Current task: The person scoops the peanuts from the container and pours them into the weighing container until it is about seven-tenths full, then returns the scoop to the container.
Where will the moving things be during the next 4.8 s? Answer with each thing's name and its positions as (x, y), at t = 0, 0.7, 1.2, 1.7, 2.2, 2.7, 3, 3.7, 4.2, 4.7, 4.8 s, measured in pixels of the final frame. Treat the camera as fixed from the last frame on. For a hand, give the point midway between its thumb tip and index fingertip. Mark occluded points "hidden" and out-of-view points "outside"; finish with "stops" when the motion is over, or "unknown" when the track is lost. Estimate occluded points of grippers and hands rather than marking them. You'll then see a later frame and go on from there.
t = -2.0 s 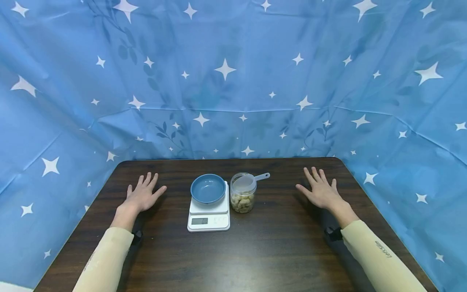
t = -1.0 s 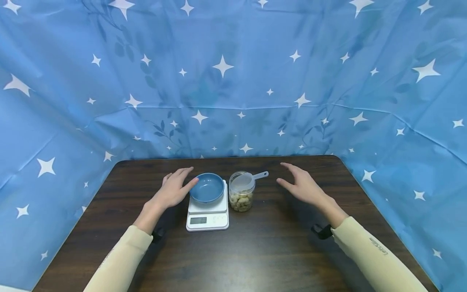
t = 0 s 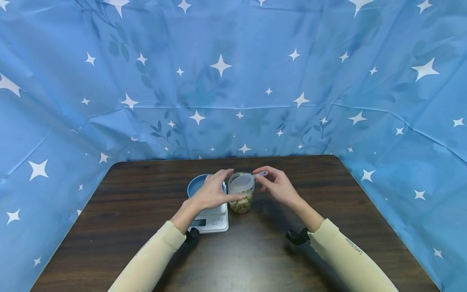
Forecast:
right hand: (258, 175) (258, 173) (261, 164) (251, 165) (241, 176) (241, 171) (243, 168) (243, 168) (252, 164) (260, 164) (261, 164)

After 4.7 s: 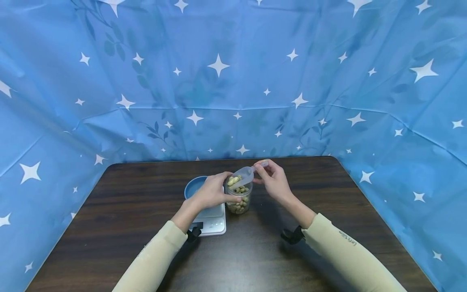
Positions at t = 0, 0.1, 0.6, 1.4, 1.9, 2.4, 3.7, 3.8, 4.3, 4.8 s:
translucent plastic scoop: (244, 175) (245, 174) (247, 172) (238, 168) (232, 170) (226, 172) (246, 171) (245, 173) (245, 176) (241, 182)
scoopful of peanuts: (233, 181) (235, 180) (236, 175) (228, 171) (221, 174) (204, 191) (204, 191) hidden hidden hidden
left hand: (242, 187) (242, 187) (238, 185) (206, 188) (203, 191) (203, 191) (221, 184) (226, 183) (238, 184) (239, 185)
right hand: (258, 166) (260, 166) (266, 164) (256, 160) (246, 161) (238, 163) (255, 159) (254, 161) (245, 166) (239, 177)

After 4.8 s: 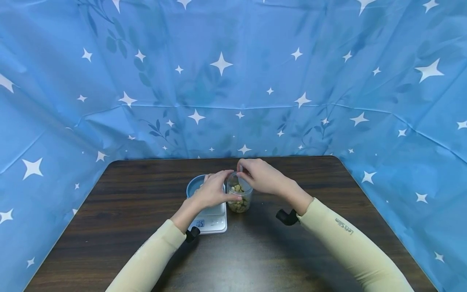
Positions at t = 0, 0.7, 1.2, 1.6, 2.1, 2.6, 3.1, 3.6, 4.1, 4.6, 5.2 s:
translucent plastic scoop: (243, 182) (245, 181) (242, 180) (237, 179) (240, 177) (244, 174) (249, 174) stops
right hand: (241, 176) (243, 172) (241, 171) (239, 171) (244, 166) (255, 164) (265, 165) (268, 166) (266, 169) (268, 169) (270, 170)

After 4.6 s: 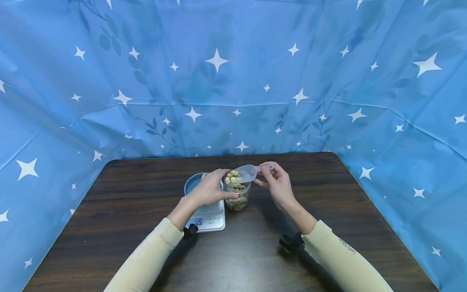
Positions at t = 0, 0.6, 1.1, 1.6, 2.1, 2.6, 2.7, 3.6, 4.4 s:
translucent plastic scoop: (246, 173) (247, 173) (247, 173) (248, 172) (242, 165) (234, 167) (233, 168) (233, 165) (244, 167)
scoopful of peanuts: (232, 177) (232, 175) (232, 175) (234, 173) (227, 167) (220, 171) (218, 172) (205, 191) (205, 191)
left hand: (239, 183) (238, 183) (239, 182) (236, 180) (215, 183) (203, 187) (202, 187) (202, 188) (216, 177)
right hand: (265, 167) (267, 168) (267, 168) (268, 167) (262, 160) (252, 160) (249, 160) (251, 156) (258, 154)

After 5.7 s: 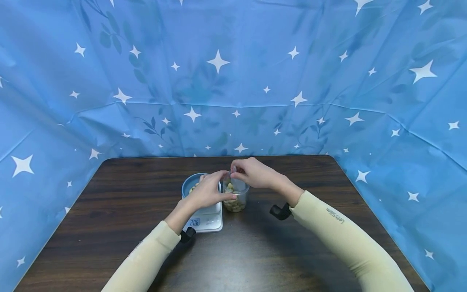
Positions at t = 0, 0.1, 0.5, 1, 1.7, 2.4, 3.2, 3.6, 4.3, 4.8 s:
translucent plastic scoop: (239, 182) (236, 182) (234, 177) (238, 173) (243, 172) (247, 172) (250, 170) (245, 166) (232, 167) (228, 167)
scoopful of peanuts: hidden hidden (227, 184) (229, 179) (231, 177) (233, 176) (235, 172) (230, 169) (218, 171) (217, 173)
left hand: (237, 185) (237, 185) (236, 185) (236, 185) (236, 185) (236, 184) (231, 182) (212, 181) (199, 189) (199, 189)
right hand: (235, 177) (233, 177) (238, 167) (251, 164) (260, 165) (266, 166) (270, 164) (265, 160) (250, 159) (242, 159)

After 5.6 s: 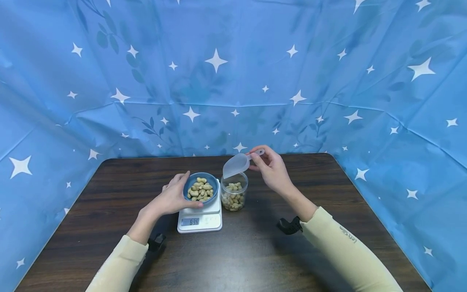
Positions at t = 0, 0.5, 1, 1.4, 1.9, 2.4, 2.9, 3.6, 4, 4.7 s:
translucent plastic scoop: (238, 164) (243, 169) (240, 175) (236, 179) (233, 180) (234, 176) (240, 173) (243, 173) stops
left hand: (199, 187) (218, 182) (232, 183) stops
right hand: (253, 154) (252, 159) (240, 169) (234, 175) (233, 174) (239, 167) (256, 164) (260, 166) (260, 167) (265, 167)

